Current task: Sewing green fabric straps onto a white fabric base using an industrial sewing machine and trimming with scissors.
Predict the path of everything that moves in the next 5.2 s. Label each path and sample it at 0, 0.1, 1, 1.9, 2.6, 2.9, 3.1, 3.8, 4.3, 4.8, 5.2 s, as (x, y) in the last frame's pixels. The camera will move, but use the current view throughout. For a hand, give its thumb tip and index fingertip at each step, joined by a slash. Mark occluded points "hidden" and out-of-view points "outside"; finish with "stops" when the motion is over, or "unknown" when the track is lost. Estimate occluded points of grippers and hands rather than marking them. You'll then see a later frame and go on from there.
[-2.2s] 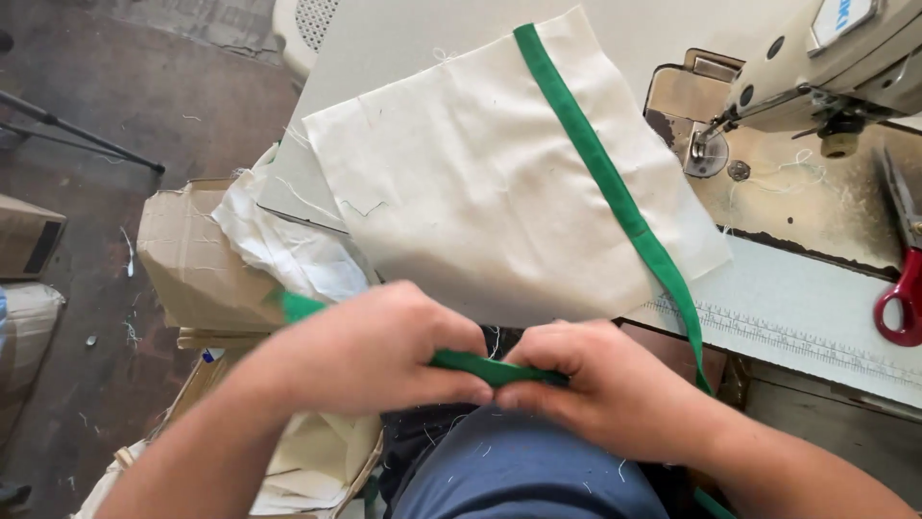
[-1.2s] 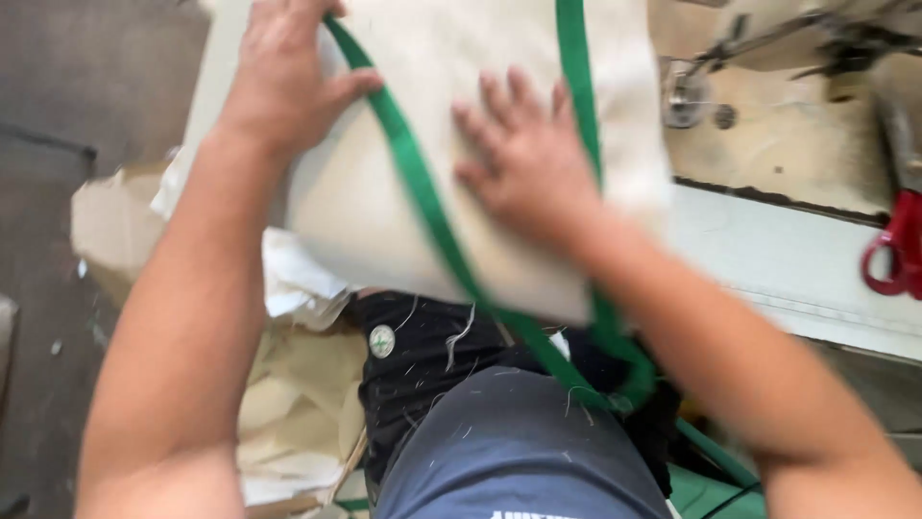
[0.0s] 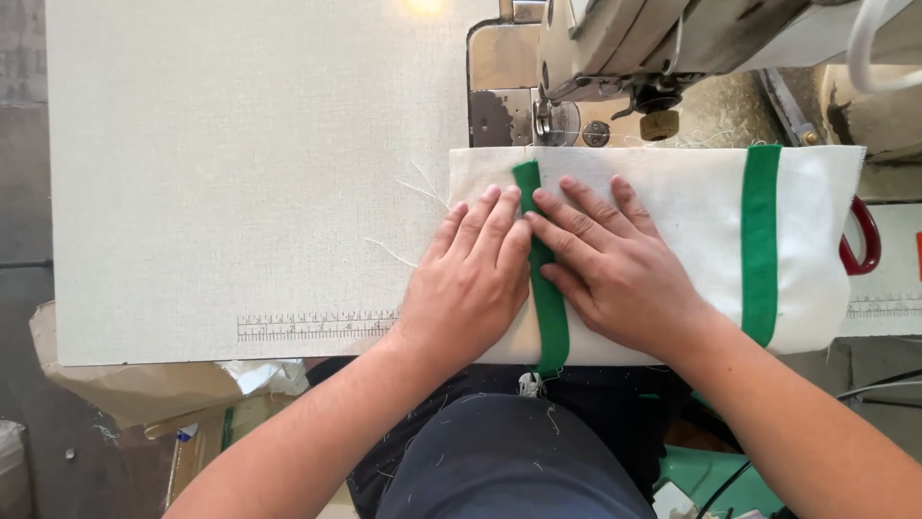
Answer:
white fabric panel: (655, 248) (653, 249) (655, 252) (652, 237) (644, 248) (643, 250) (649, 253) (647, 247) (646, 208) stops
green fabric strap: (550, 310) (545, 311) (535, 306) (545, 282) (539, 288) (536, 298) (538, 291) (536, 280) (534, 227) (537, 227) (537, 218)
left hand: (525, 258)/(525, 221) (527, 260)/(533, 208) (531, 235)/(525, 209) (544, 228)/(532, 161) (554, 241)/(531, 152) (550, 242)/(533, 154) (555, 333)/(537, 229) (545, 290)/(532, 210) (543, 225)/(531, 144) (470, 290)/(423, 211) (546, 295)/(534, 212)
right hand: (546, 268)/(530, 218) (543, 262)/(541, 205) (538, 255)/(544, 189) (546, 234)/(544, 160) outside (896, 221)/(903, 178) (612, 305)/(602, 248) (548, 339)/(543, 258) (549, 278)/(538, 196) (555, 277)/(549, 204) (555, 341)/(544, 274)

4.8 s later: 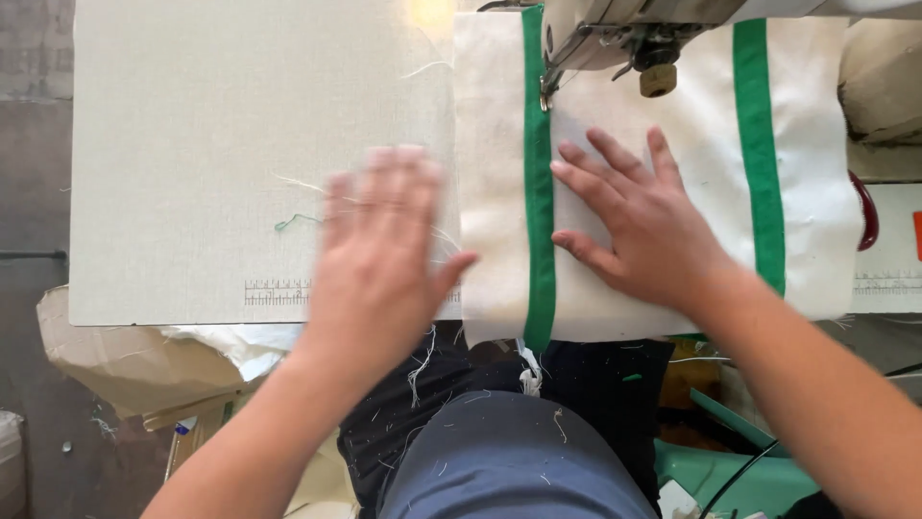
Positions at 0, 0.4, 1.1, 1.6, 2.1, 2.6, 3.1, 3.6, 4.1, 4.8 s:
white fabric panel: (648, 180) (649, 176) (646, 147) (650, 137) (646, 124) (647, 115) (644, 117) (631, 99) (621, 105) (423, 2)
green fabric strap: (539, 195) (538, 186) (536, 161) (540, 148) (536, 132) (539, 125) (539, 110) (535, 84) (532, 60) (474, 106)
left hand: (473, 252)/(429, 171) (547, 263)/(536, 182) (545, 202)/(536, 116) (543, 250)/(533, 170) (545, 229)/(536, 143) (538, 214)/(530, 158) (545, 203)/(538, 123) (546, 141)/(537, 61) (548, 127)/(540, 56) (453, 113)/(442, 53)
right hand: (556, 244)/(550, 172) (555, 308)/(545, 240) (551, 252)/(539, 178) (565, 283)/(542, 234) (563, 261)/(540, 207) (578, 291)/(552, 243) (577, 274)/(551, 225) (576, 218)/(551, 171) (655, 311)/(621, 246) (721, 182)/(725, 140)

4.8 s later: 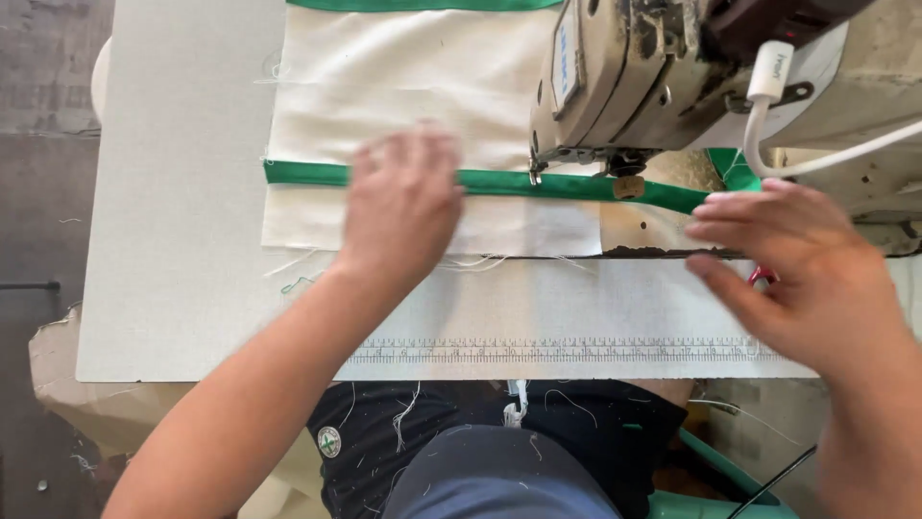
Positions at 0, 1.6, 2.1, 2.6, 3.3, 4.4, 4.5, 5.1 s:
white fabric panel: (425, 94) (417, 87) (411, 90) (419, 255) (423, 262) (427, 196) (428, 186) (428, 154)
green fabric strap: (468, 182) (405, 165) (399, 165) (515, 266) (529, 268) (532, 202) (531, 192) (526, 158)
left hand: (449, 187)/(440, 136) (505, 207)/(520, 178) (507, 207)/(519, 177) (436, 382)/(387, 372) (537, 312)/(530, 227) (541, 328)/(536, 229) (543, 315)/(537, 218) (540, 292)/(528, 213)

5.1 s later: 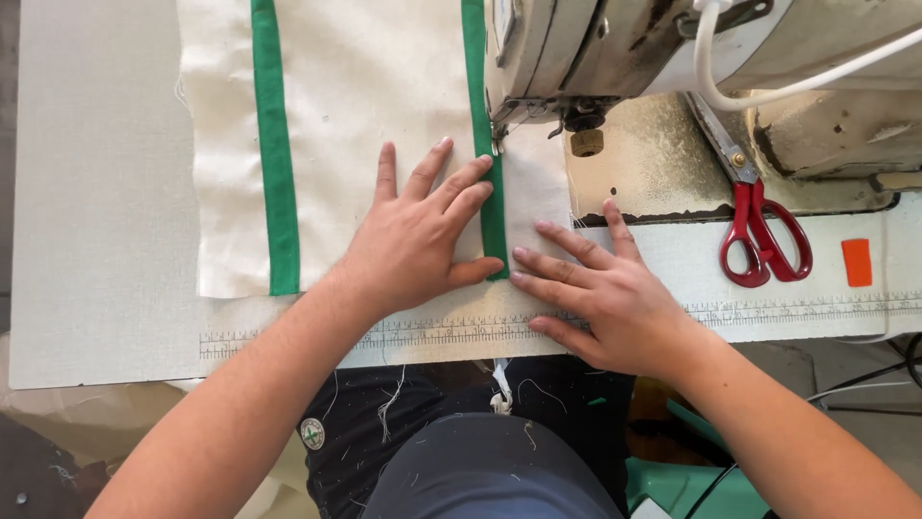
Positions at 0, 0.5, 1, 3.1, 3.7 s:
white fabric panel: (375, 123) (370, 91) (366, 50) (380, 48) (374, 38)
green fabric strap: (481, 123) (476, 85) (476, 42) (476, 43) (477, 33)
left hand: (505, 267)/(489, 184) (502, 229)/(488, 145) (495, 173)/(489, 91) (515, 194)/(491, 106) (507, 180)/(487, 92)
right hand: (532, 324)/(509, 278) (526, 272)/(509, 236) (521, 214)/(501, 174) (850, 196)/(874, 265) (856, 199)/(913, 166)

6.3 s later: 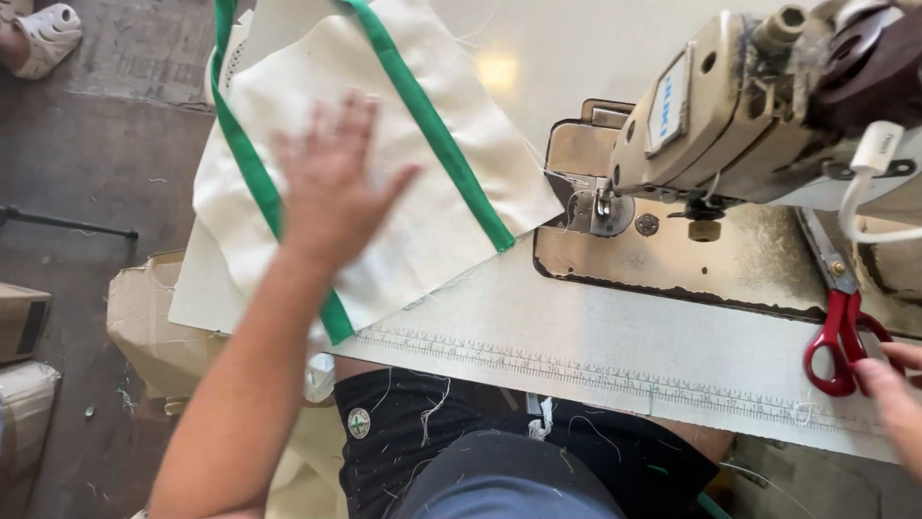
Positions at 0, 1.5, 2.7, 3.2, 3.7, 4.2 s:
white fabric panel: (367, 166) (306, 200) (306, 287) (337, 229) (370, 166) (406, 98)
green fabric strap: (432, 127) (309, 107) (259, 245) hidden hidden hidden
red-handled scissors: hidden (543, 399) (681, 352) (842, 300) (842, 300) hidden
left hand: (425, 177)/(380, 116) (369, 142)/(317, 94) (391, 230)/(369, 146) unknown

